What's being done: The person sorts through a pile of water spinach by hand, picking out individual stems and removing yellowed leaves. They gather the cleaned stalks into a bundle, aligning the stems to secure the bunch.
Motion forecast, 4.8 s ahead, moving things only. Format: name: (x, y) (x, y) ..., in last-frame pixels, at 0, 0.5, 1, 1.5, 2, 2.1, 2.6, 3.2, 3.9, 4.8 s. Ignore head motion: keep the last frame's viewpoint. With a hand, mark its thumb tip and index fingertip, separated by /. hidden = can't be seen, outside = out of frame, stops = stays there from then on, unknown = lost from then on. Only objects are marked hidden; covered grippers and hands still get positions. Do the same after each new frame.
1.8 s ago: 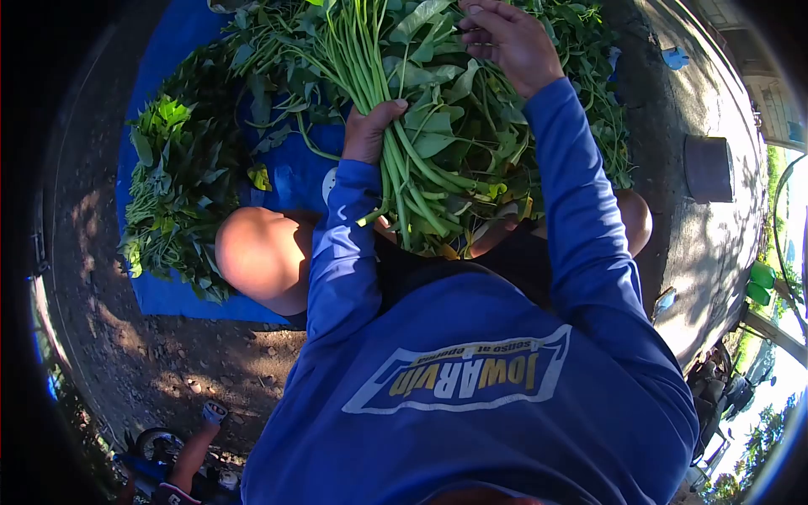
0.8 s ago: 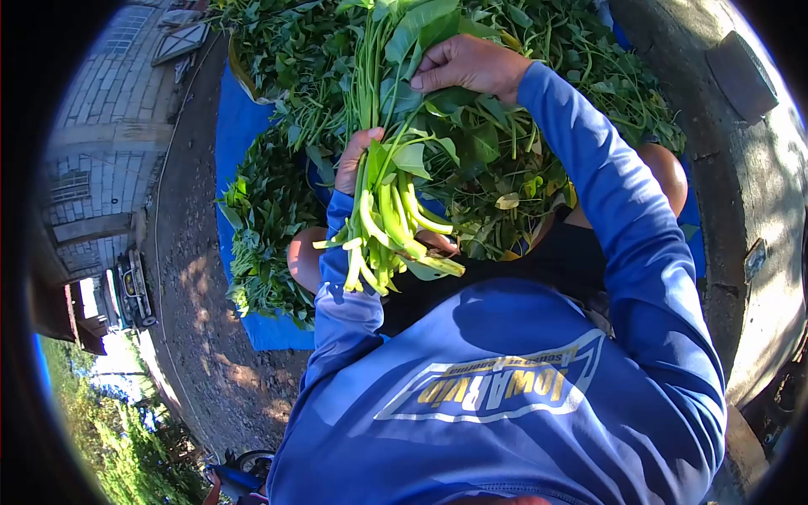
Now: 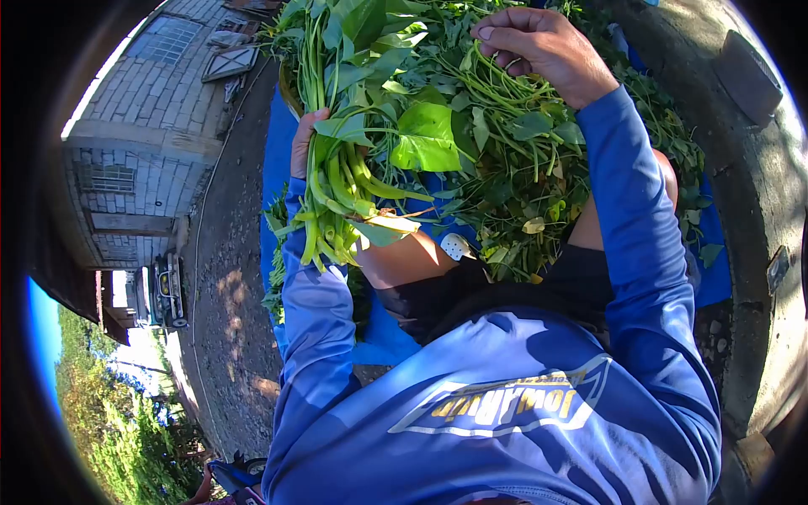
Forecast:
bundle of water spinach stalks: (331, 101) (342, 43) (468, 40) (479, 30) (522, 101) (516, 149) (478, 211) (468, 242) (453, 234) (468, 231)
left hand: (318, 111)/(352, 111) (341, 94)/(327, 66) (397, 53)/(419, 14) (398, 28)/outside (463, 101)/(491, 76) (462, 150)/(481, 128) (457, 241)/(456, 208) (415, 247)/(405, 241) (416, 223)/(411, 207) (455, 239)/(455, 218)
right hand: (483, 34)/(484, 46) (512, 97)/(510, 96) (580, 94)/(580, 66) (639, 67)/(642, 31) (477, 5)/(470, 5) (468, 102)/(481, 106) (481, 213)/(475, 195) (483, 257)/(475, 244) (462, 245)/(457, 231) (452, 235)/(441, 202)

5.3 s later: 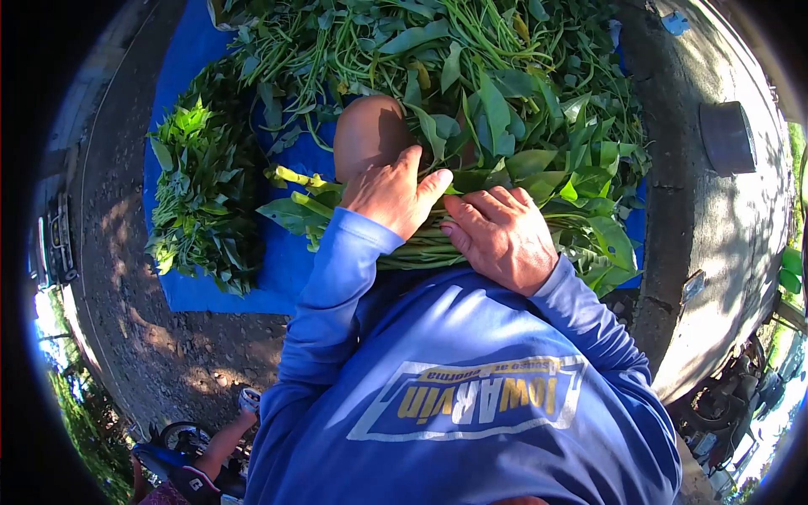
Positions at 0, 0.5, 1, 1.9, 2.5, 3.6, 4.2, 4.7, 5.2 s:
bundle of water spinach stalks: (473, 221) (495, 223) (482, 226) (479, 238) (494, 236) (486, 223) (462, 197) (480, 200) (466, 198)
left hand: (442, 172)/(414, 166) (481, 185)/(471, 174) (472, 246)/(450, 213) (485, 201)/(465, 204) (492, 218)/(491, 201) (480, 213)/(482, 212) (469, 168)/(462, 143) (444, 181)/(510, 156) (445, 212)/(452, 145)
right hand: (451, 232)/(456, 207) (470, 228)/(486, 216) (470, 208)/(477, 195) (481, 264)/(513, 227) (496, 277)/(494, 238) (494, 263)/(486, 247) (469, 243)/(460, 208) (607, 15)/outside (489, 205)/(469, 112)

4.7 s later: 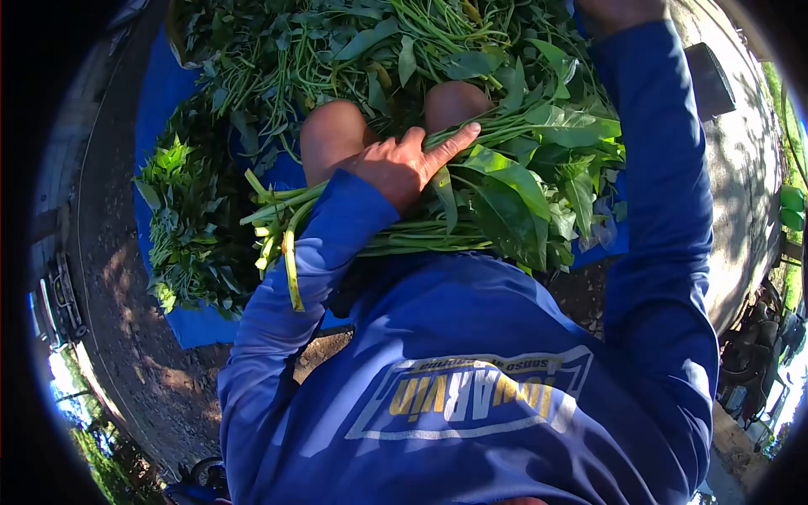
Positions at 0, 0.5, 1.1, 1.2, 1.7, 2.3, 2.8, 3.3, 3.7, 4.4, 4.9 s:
bundle of water spinach stalks: (448, 177) (434, 177) (437, 179) (443, 180) (444, 163) (452, 163) (447, 173) (451, 178) (473, 186) (412, 208) (426, 215)
left hand: (409, 166)/(469, 127) (415, 196)/(413, 130) (418, 188)/(419, 145) (421, 185)/(426, 147) (414, 172)/(415, 147) (415, 181)/(417, 140) (408, 190)/(417, 140) (447, 182)/(434, 129) (456, 224)/(449, 159) (368, 264)/(350, 212) (331, 267)/(326, 225)
right hand: outside (456, 179)/(420, 94) (474, 183)/(429, 106) (489, 173)/(446, 105) (522, 156)/(496, 65) (630, 139)/(628, 115) (467, 87)/(431, 25) (495, 167)/(457, 125) (549, 169)/(526, 142) (346, 247)/(343, 199) (383, 263)/(360, 210)

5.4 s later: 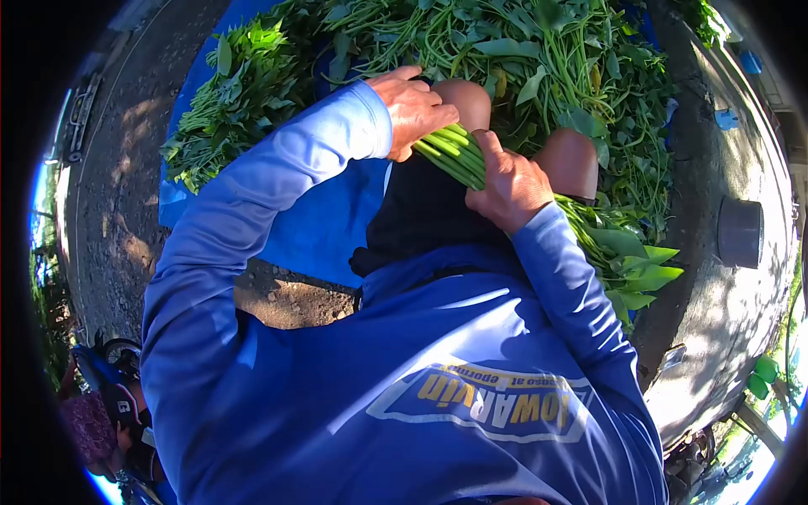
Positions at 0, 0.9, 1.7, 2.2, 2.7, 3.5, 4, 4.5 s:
bundle of water spinach stalks: (518, 189) outside (494, 260) (490, 234) (492, 235) (502, 233) (501, 233) (534, 207)

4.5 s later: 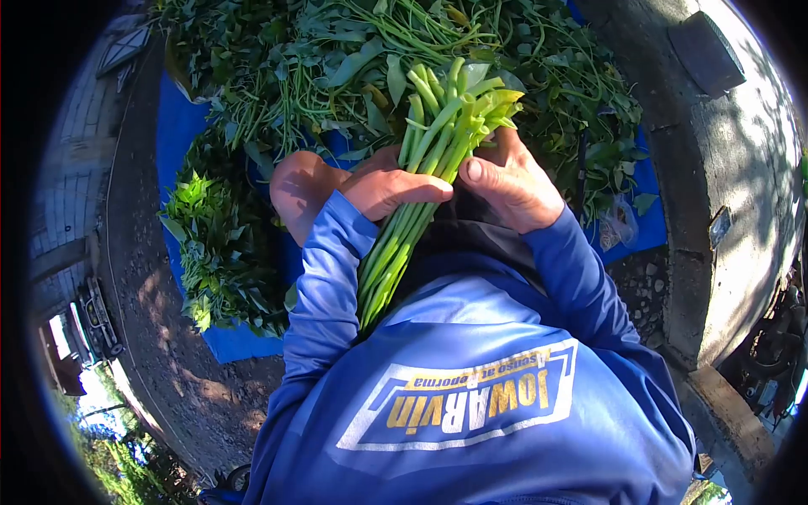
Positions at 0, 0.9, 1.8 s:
bundle of water spinach stalks: (401, 230) (400, 243) (351, 272)
left hand: (447, 189)/(457, 168) (443, 207)/(444, 166) (347, 193)/(383, 162)
right hand: (464, 162)/(465, 111) (400, 126)/(440, 50) (377, 145)/(379, 138)

